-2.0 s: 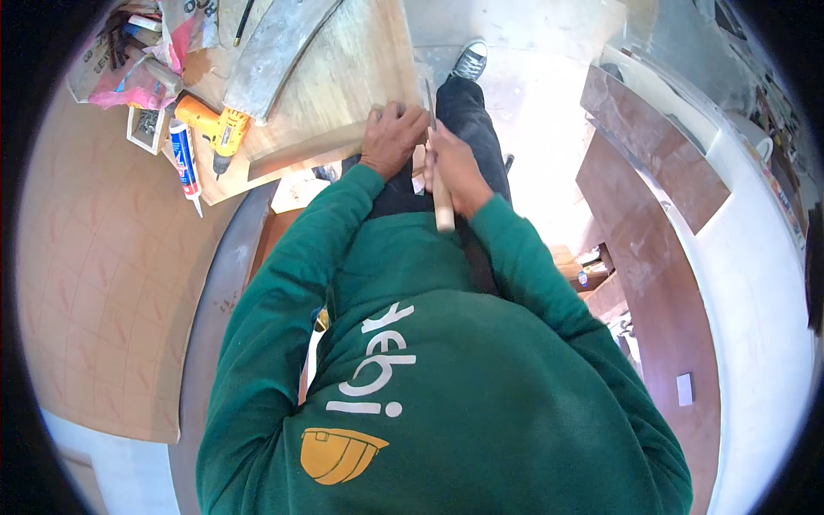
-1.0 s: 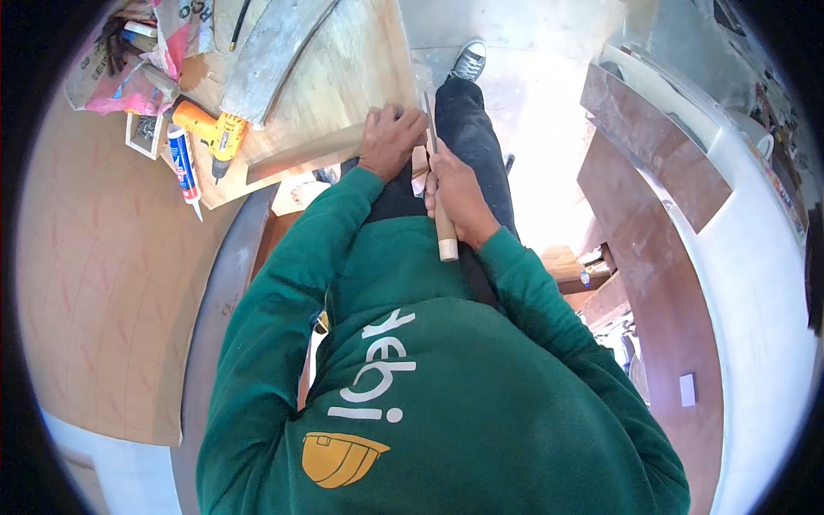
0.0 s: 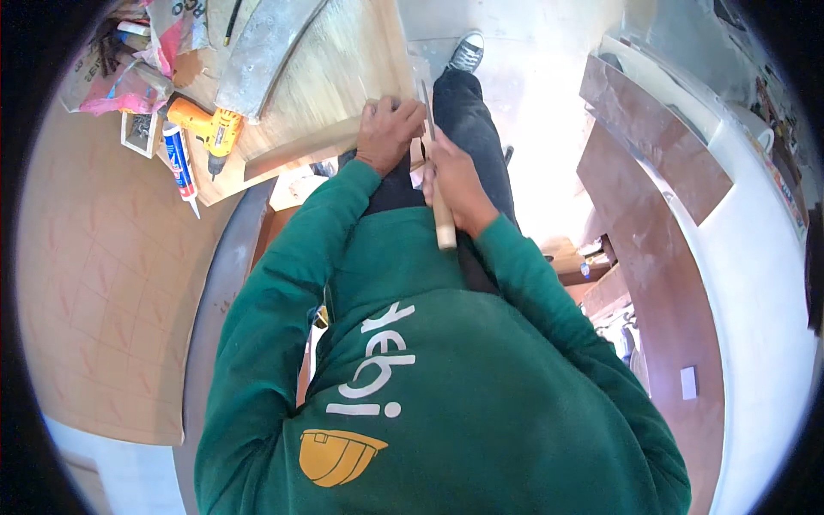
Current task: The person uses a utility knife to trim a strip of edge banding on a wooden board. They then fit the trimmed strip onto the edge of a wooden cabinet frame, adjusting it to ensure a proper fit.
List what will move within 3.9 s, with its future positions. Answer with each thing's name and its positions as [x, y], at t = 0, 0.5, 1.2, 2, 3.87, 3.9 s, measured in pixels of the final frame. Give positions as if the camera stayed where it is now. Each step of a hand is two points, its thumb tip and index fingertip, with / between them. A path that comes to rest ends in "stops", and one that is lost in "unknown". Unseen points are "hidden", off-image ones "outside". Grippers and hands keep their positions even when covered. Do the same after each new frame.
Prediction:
metal file with wooden handle: [434, 162] [429, 150] [435, 167] [432, 158] [430, 148] [429, 141]
right hand: [429, 144]/[420, 135] [426, 132]/[426, 118] [432, 150]/[424, 138] [429, 143]/[425, 128] [430, 139]/[425, 124] [429, 134]/[423, 121]

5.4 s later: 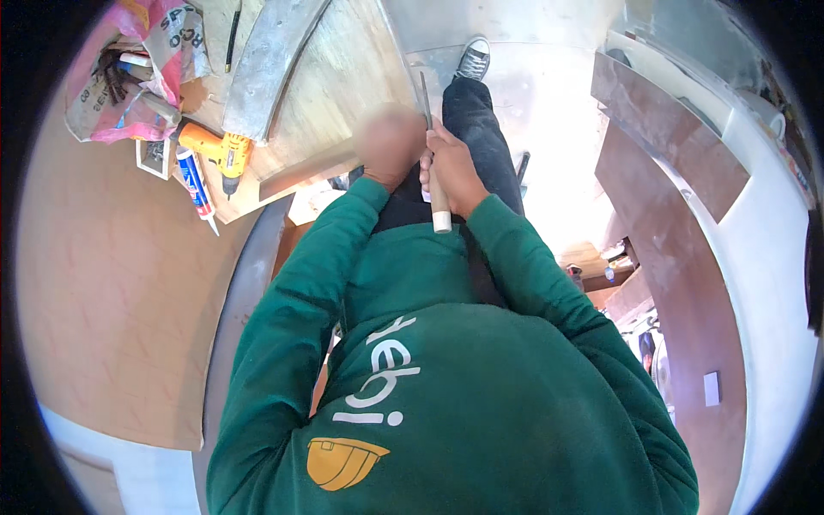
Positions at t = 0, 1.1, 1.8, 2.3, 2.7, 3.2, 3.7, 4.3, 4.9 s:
metal file with wooden handle: [433, 149] [435, 165] [432, 150] [436, 44] [302, 3] [252, 36] stops
grey edge banding strip: [340, 157] [339, 155] [339, 156] [282, 184] [241, 251] [269, 304] [315, 324] [267, 406] [258, 444]
left hand: [417, 137]/[421, 120] [418, 135]/[421, 116] [418, 134]/[421, 119] [341, 137]/[328, 94] [249, 152]/[165, 144] [203, 195]/[131, 240] [264, 239]/[201, 279] [170, 383]/[137, 420] [158, 446]/[134, 483]
right hand: [429, 141]/[427, 127] [431, 149]/[431, 134] [429, 137]/[426, 122] [417, 54]/[427, 49] [309, 18]/[320, 1] [169, 159]/[180, 131] [254, 65]/[279, 59] [130, 401]/[145, 380] [138, 488]/[124, 471]

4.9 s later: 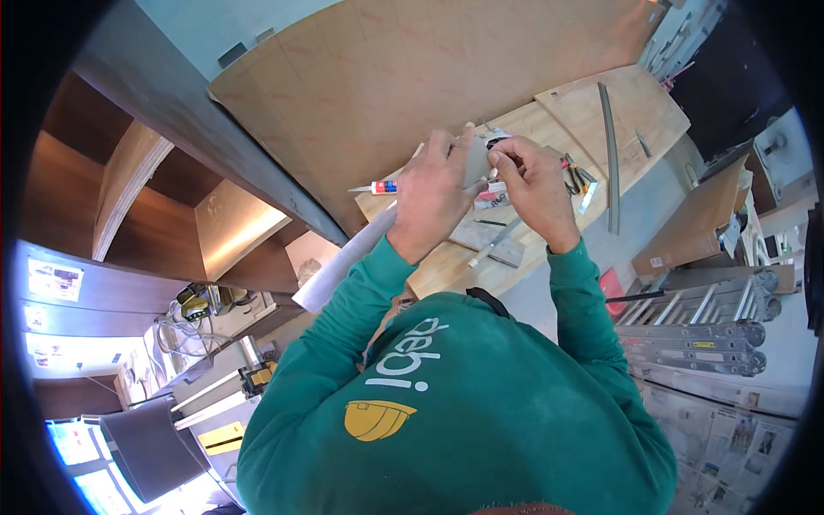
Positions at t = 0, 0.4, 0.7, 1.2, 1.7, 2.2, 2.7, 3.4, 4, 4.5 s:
grey edge banding strip: [389, 221] [372, 225] [382, 217] [376, 218] [373, 224] [374, 221] [381, 204] [343, 219] [350, 232] [335, 240]
left hand: [480, 185]/[471, 127] [481, 201]/[485, 148] [483, 211]/[488, 157] [471, 206]/[469, 151] [474, 208]/[476, 156] [469, 208]/[471, 154] [476, 209]/[485, 146] [392, 221]/[398, 179] [414, 232]/[418, 195] [309, 269]/[312, 271]
right hand: [495, 156]/[497, 157] [498, 175]/[500, 174] [508, 178]/[501, 188] [551, 174]/[550, 187] [497, 185]/[502, 187] [528, 189]/[528, 203] [485, 181]/[487, 184] [451, 153]/[439, 169] [449, 190]/[445, 198] [416, 217]/[416, 213]

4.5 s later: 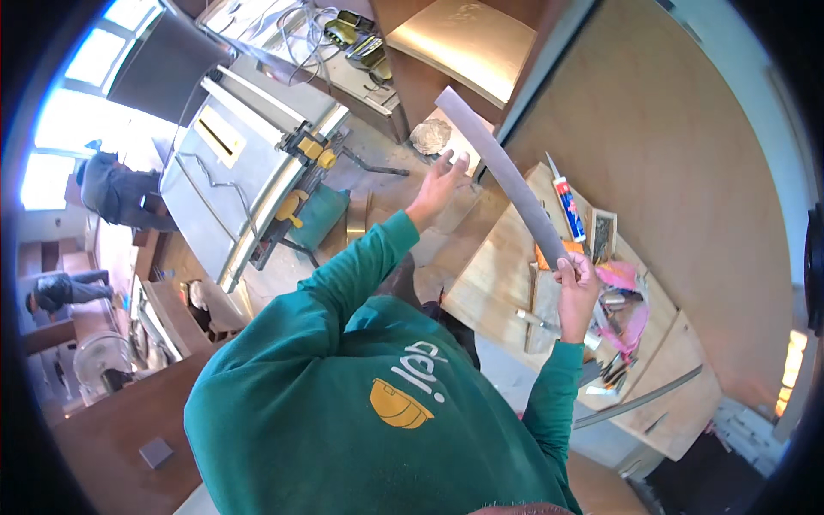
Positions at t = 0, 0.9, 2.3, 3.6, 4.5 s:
grey edge banding strip: [507, 174] [457, 73] [463, 79] [460, 69] [453, 83]
left hand: [463, 155]/[458, 153] [430, 46]/[427, 58] [416, 41]/[416, 47] [393, 25]/[393, 31] [395, 35]/[400, 41]
right hand: [562, 258]/[564, 255] [510, 123]/[514, 125] [515, 120]/[526, 123] [508, 108]/[510, 121] [464, 103]/[458, 108]

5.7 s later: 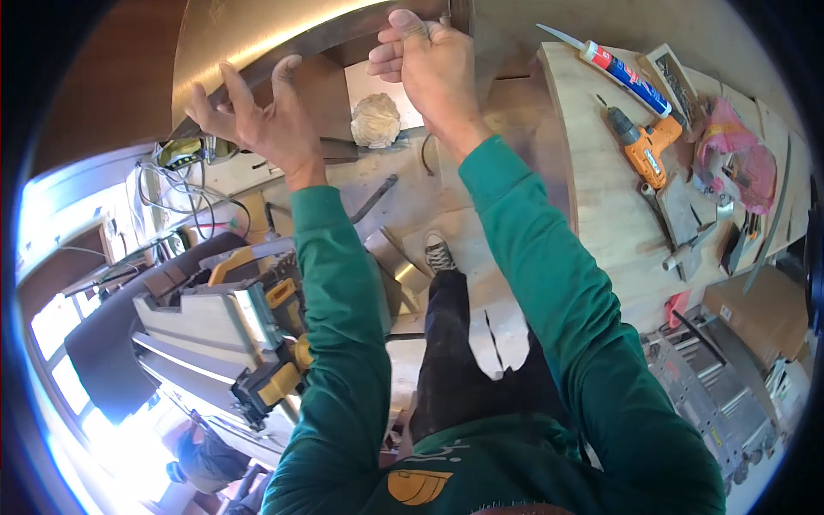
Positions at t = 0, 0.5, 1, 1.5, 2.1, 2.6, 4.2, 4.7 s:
grey edge banding strip: [309, 42] [314, 32] [313, 25] [311, 18] [297, 17] [286, 23] [303, 22] [304, 19]
left hand: [291, 61]/[241, 55] [298, 45]/[253, 30] [299, 40]/[258, 23] [306, 30]/[260, 12] [264, 46]/[224, 40] [223, 73]/[207, 59] [213, 87]/[192, 70] [211, 86]/[191, 69]
right hand: [401, 15]/[385, 39] [554, 104]/[556, 108] outside outside outside outside outside outside

